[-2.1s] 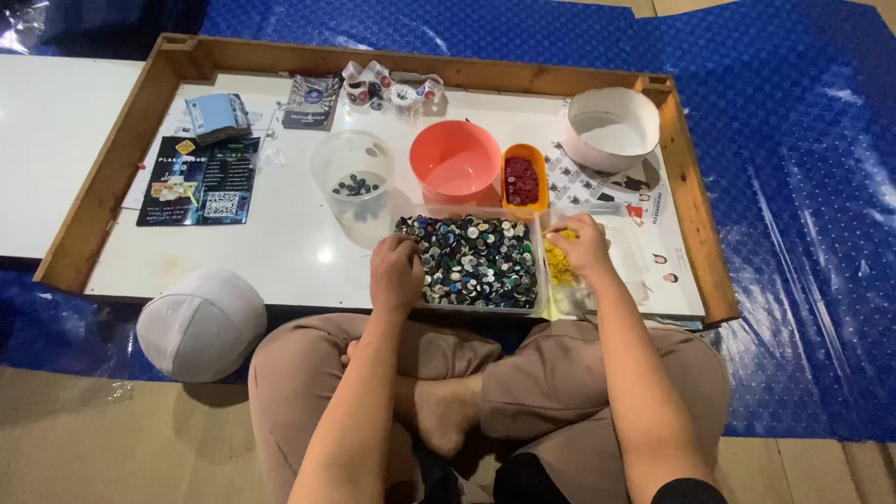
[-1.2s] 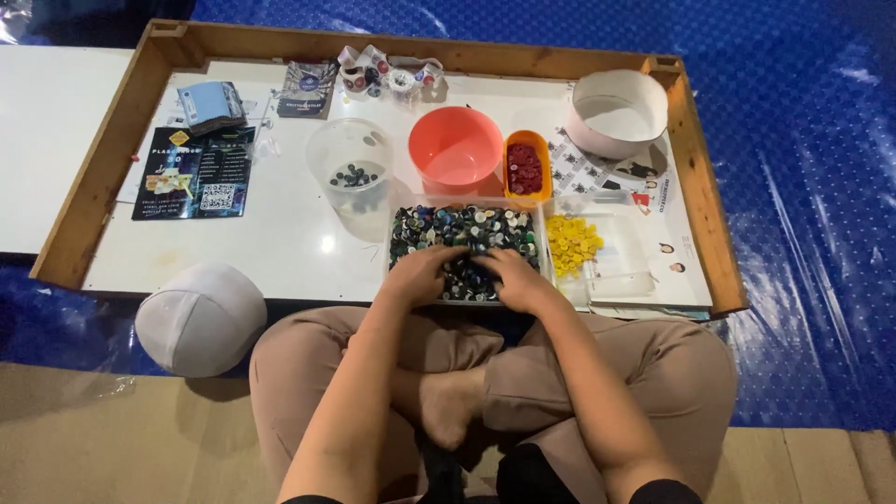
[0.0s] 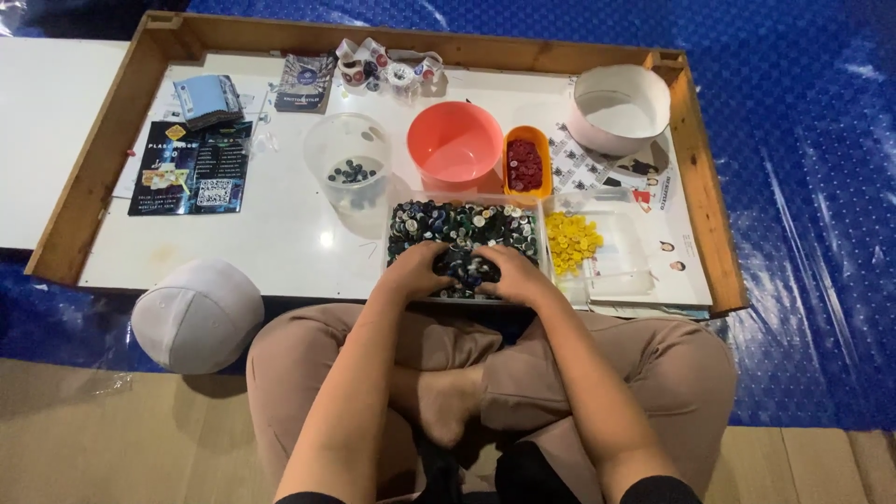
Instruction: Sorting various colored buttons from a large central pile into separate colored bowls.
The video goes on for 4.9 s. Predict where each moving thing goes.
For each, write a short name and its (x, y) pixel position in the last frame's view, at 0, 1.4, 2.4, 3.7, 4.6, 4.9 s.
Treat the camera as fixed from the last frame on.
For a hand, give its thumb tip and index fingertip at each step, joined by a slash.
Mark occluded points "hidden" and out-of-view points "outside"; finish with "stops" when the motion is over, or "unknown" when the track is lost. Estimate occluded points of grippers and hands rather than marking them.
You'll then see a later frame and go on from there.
left hand: (453, 280)/(449, 246) (432, 253)/(444, 244) (427, 253)/(442, 240) (430, 260)/(451, 250) (440, 258)/(445, 254) (428, 250)/(435, 245)
right hand: (474, 291)/(474, 254) (500, 237)/(499, 237) (486, 252)/(471, 235) (489, 260)/(479, 234) (472, 264)/(461, 259) (461, 266)/(456, 261)

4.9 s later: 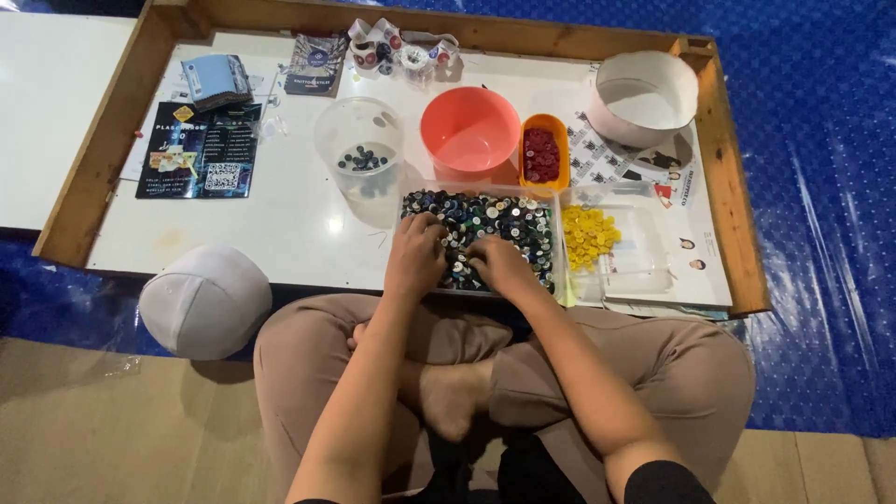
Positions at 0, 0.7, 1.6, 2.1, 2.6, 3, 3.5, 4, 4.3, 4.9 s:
left hand: (438, 242)/(446, 238) (463, 268)/(466, 254) (456, 257)/(466, 247) (455, 257)/(462, 248) (456, 257)/(462, 249) (455, 258)/(464, 233) (459, 263)/(464, 244) (460, 260)/(462, 244) (454, 252)/(457, 223) (446, 245)/(445, 227)
right hand: (472, 260)/(467, 255) (600, 231)/(594, 225) (525, 255)/(494, 229) (538, 264)/(518, 267) (530, 248)/(492, 226) (516, 265)/(491, 246) (500, 242)/(483, 233) (493, 258)/(493, 253) (531, 231)/(543, 231) (515, 235)/(499, 216)

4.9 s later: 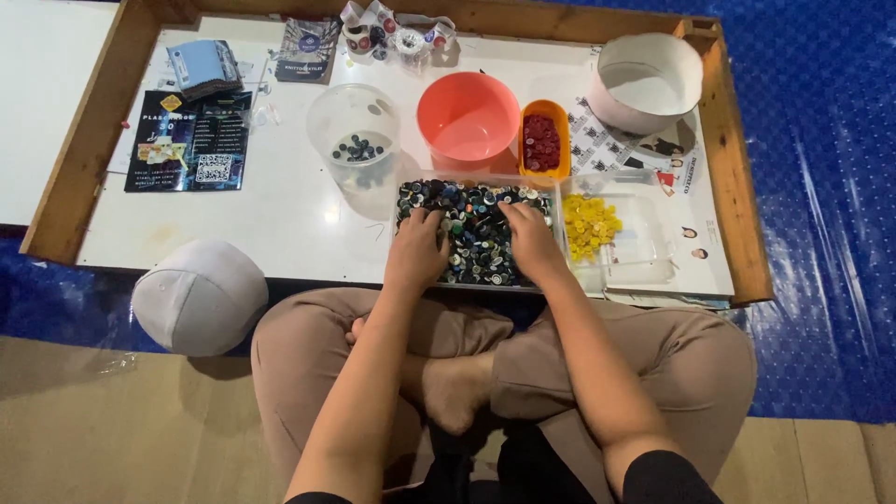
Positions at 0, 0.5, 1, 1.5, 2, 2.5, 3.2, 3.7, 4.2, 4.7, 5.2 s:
left hand: (444, 236)/(443, 218) (455, 242)/(472, 206) (457, 231)/(433, 196) (450, 241)/(452, 231) (440, 220)/(416, 194) (443, 231)/(441, 212) (475, 274)/(472, 223) (462, 269)/(467, 236) (454, 235)/(460, 221) (456, 187)/(469, 177) (410, 204)/(449, 210)
right hand: (515, 226)/(498, 206) (506, 226)/(500, 223) (585, 208)/(583, 204) (518, 223)/(514, 221) (503, 233)/(499, 232) (503, 232)/(498, 231) (486, 259)/(498, 227) (482, 276)/(485, 235) (515, 228)/(519, 213) (531, 208)/(519, 205) (555, 203)/(526, 206)

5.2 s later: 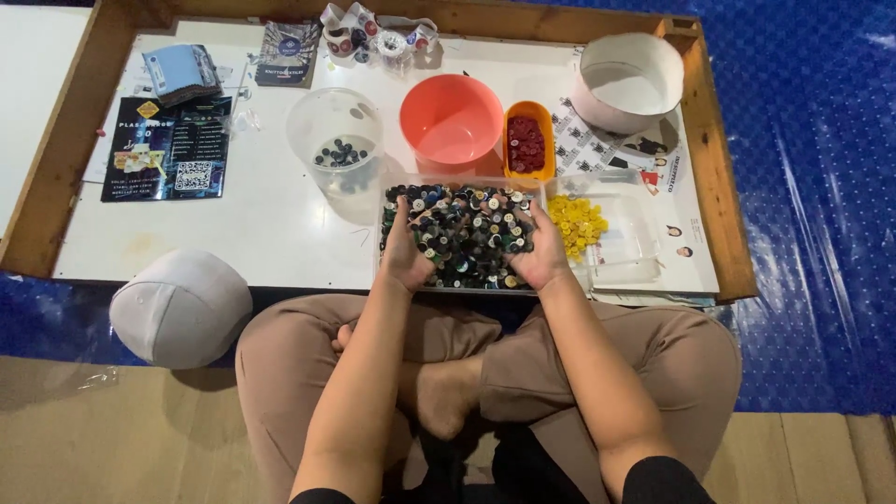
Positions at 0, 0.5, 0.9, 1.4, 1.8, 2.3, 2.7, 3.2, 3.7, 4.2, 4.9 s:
left hand: (395, 209)/(435, 214) (400, 190)/(452, 191) (430, 211)/(448, 191) (440, 277)/(431, 248) (442, 264)/(439, 243) (449, 252)/(443, 231) (446, 209)/(430, 220) (420, 180)/(422, 215) (404, 185)/(442, 209) (416, 190)/(446, 214) (434, 180)/(435, 205)
right hand: (541, 205)/(513, 208) (527, 208)/(505, 209) (484, 242)/(481, 228) (466, 283)/(450, 248) (481, 267)/(469, 247) (500, 228)/(505, 214) (518, 212)/(511, 212) (520, 207)/(508, 212) (520, 210)/(501, 205) (470, 241)/(465, 236) (459, 249)/(465, 250)

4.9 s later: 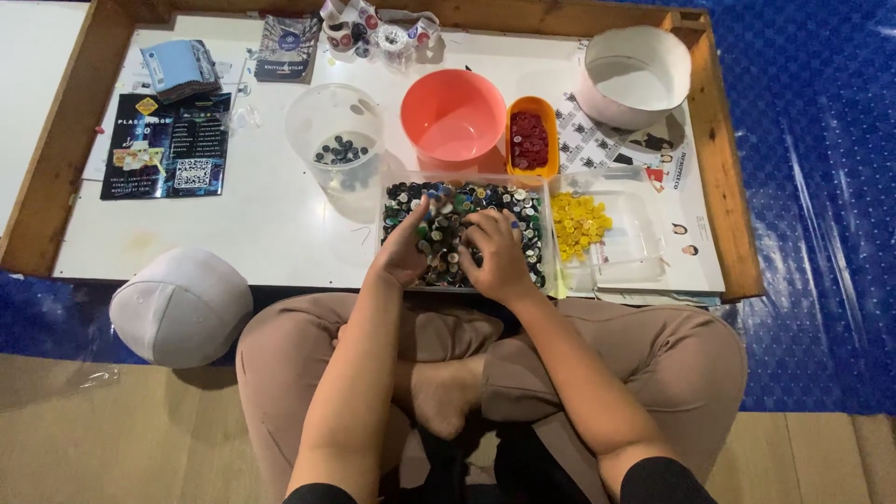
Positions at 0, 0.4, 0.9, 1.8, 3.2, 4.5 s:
left hand: (434, 176)/(436, 201) (413, 192)/(428, 206) (407, 209)/(412, 189) (398, 188)/(431, 185) (480, 264)/(469, 220) (427, 207)/(426, 202)
right hand: (460, 246)/(466, 247) (513, 208)/(514, 215) (498, 224)/(499, 231) (537, 211)/(525, 191) (468, 275)/(461, 236) (475, 214)/(488, 177)

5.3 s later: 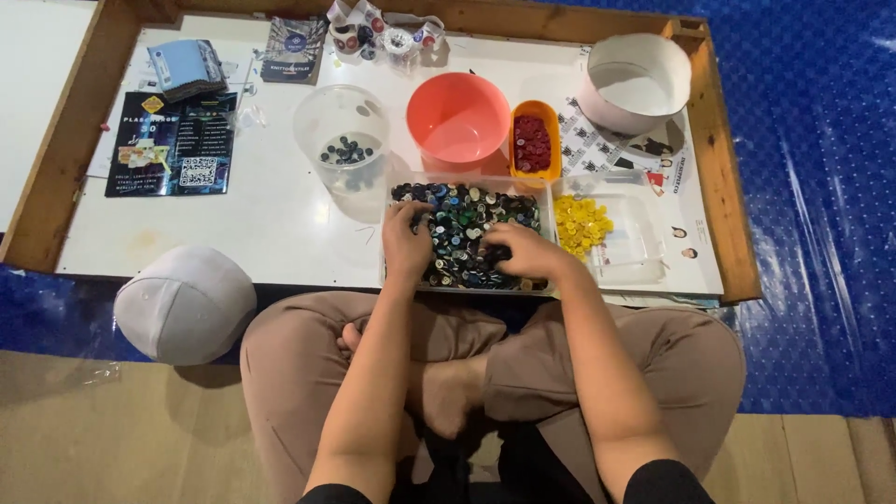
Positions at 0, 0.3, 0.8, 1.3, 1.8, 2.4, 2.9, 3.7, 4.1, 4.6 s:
left hand: (421, 222)/(431, 208) (424, 217)/(434, 209) (431, 214)/(438, 206) (456, 237)/(454, 215) (446, 243)/(446, 215) (442, 236)/(452, 225) (439, 231)/(449, 220) (446, 236)/(455, 224) stops
right hand: (496, 265)/(482, 252) (510, 218)/(508, 194) (450, 248)/(456, 213) (478, 278)/(468, 257) (523, 247)/(512, 230) (477, 235)/(473, 230) (497, 227)/(488, 225) (481, 243)/(485, 235) (479, 246)/(482, 239) (473, 245)/(482, 242)

